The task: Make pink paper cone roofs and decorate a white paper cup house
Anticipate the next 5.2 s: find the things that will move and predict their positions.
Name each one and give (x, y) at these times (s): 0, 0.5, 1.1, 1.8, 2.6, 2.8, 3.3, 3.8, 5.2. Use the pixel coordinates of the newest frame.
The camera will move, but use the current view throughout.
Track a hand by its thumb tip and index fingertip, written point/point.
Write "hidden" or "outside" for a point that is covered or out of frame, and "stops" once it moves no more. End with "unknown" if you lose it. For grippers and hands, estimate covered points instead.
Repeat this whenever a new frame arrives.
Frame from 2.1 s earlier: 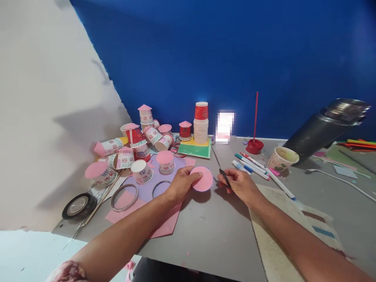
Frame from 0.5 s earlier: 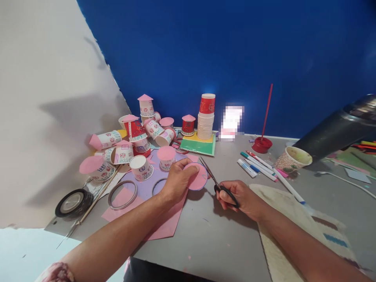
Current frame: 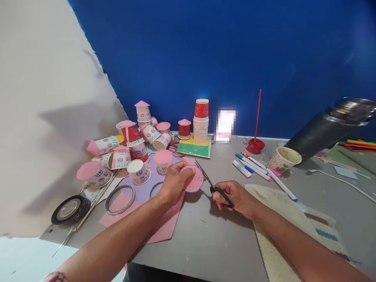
pink paper circle: (192, 179) (192, 179) (192, 179) (192, 180) (193, 174) (194, 174) (193, 174) (194, 174) (202, 180)
left hand: (198, 169)/(193, 173) (197, 170)/(194, 172) (198, 171)/(194, 172) (197, 171)/(196, 173) (197, 163)/(193, 167) (197, 164)/(194, 168) (197, 165)/(193, 167) (197, 164)/(193, 168) (206, 176)/(206, 173)
right hand: (210, 196)/(218, 203) (209, 196)/(218, 204) (209, 197)/(218, 204) (209, 199)/(219, 205) (210, 194)/(217, 202) (209, 194)/(217, 201) (210, 195)/(218, 202) (209, 195)/(218, 202) (224, 184)/(226, 191)

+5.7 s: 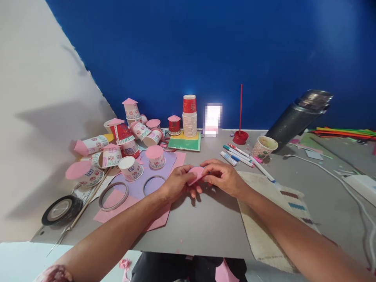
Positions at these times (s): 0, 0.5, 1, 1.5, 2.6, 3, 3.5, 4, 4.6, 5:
pink paper circle: (197, 174) (200, 172) (199, 172) (201, 174) (202, 174) (201, 175) (202, 178) (200, 178) (201, 178) (202, 182)
left hand: (200, 173)/(203, 175) (202, 175)/(201, 174) (203, 175)/(202, 176) (203, 173)/(198, 177) (200, 174)/(197, 179) (206, 179)/(201, 182) (203, 182)/(200, 185) (201, 184)/(199, 186) (199, 185)/(199, 185) (200, 189)/(200, 190)
right hand: (204, 177)/(203, 176) (203, 174)/(205, 169) (204, 173)/(206, 177) (204, 173)/(207, 178) (201, 175)/(206, 180) (202, 175)/(207, 182) (202, 178)/(207, 186) (204, 182)/(207, 187) (209, 184)/(207, 187) (207, 183)/(208, 189)

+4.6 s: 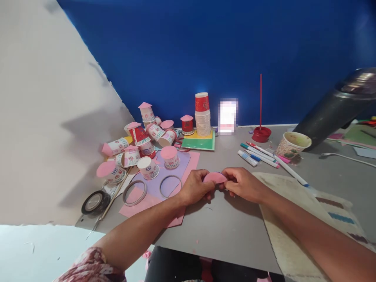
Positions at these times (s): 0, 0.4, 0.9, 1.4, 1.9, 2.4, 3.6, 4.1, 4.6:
pink paper circle: (215, 179) (217, 182) (216, 180) (215, 179) (220, 174) (217, 177) (193, 155) (195, 158) (196, 159)
black-handled scissors: hidden (225, 172) (225, 172) (225, 172) hidden hidden (226, 168) (218, 177) (218, 177)
left hand: (213, 185)/(213, 186) (215, 189)/(214, 190) (215, 189)/(214, 191) (217, 187)/(216, 188) (212, 180)/(213, 177) (213, 180)/(212, 182) (193, 159)/(192, 160) (195, 160)/(194, 161) (196, 160)/(195, 162)
right hand: (224, 185)/(222, 187) (221, 184)/(223, 190) (223, 186)/(224, 191) (224, 184)/(227, 188) (231, 181)/(218, 174) (221, 168)/(227, 179) (223, 177)/(232, 178) (216, 185)/(227, 188) (216, 185)/(227, 189)

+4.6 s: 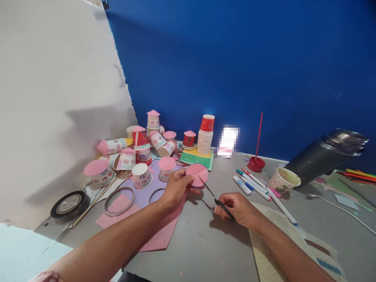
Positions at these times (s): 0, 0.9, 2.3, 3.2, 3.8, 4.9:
pink paper circle: (197, 175) (197, 177) (196, 177) (199, 174) (199, 178) (211, 196)
left hand: (197, 177)/(196, 179) (197, 177)/(196, 179) (194, 179)/(195, 181) (200, 178)/(197, 176) (204, 185)/(201, 176) (209, 189)/(205, 189)
right hand: (212, 208)/(223, 214) (212, 213)/(223, 216) (212, 214)/(225, 215) (222, 205)/(229, 203) (228, 209)/(230, 206) (219, 193)/(223, 199)

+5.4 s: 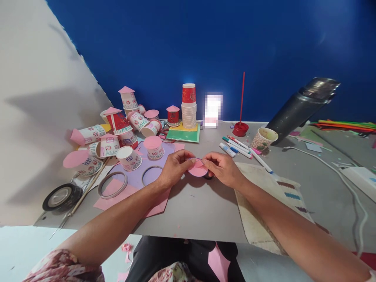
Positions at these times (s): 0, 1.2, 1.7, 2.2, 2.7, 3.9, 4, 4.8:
right hand: (202, 161)/(203, 166) (203, 165)/(203, 168) (202, 163)/(203, 166) (202, 161)/(201, 162) (202, 163)/(204, 167) (205, 161)/(204, 164) (205, 161)/(204, 163) (242, 143)/(244, 148)

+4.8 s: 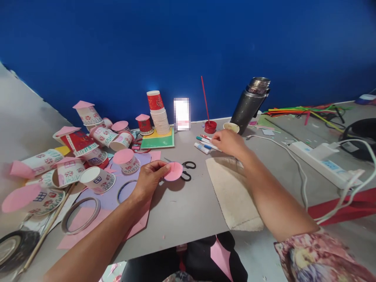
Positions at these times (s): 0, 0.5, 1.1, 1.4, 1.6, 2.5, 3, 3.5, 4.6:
pink paper circle: (173, 171) (172, 171) (169, 170) (174, 174) (174, 176) (173, 181) (170, 187) (169, 185) (168, 183)
white and blue glue stick: (201, 148) (187, 150) (183, 160) (181, 162) (181, 164) (177, 168) (176, 172) stops
left hand: (173, 166)/(170, 171) (170, 165)/(169, 169) (166, 163)/(160, 160) (171, 166)/(167, 166) (172, 167)/(170, 166) (174, 172)/(174, 166) (172, 175)/(174, 172) (172, 173)/(174, 171) (169, 171)/(170, 176)
right hand: (212, 143)/(214, 147) (190, 156)/(192, 154) (187, 161)/(185, 161) (185, 161)/(181, 162) (184, 162)/(181, 163) (181, 163)/(188, 172) (179, 165)/(187, 175) (180, 166)/(180, 173) (179, 165)/(182, 173)

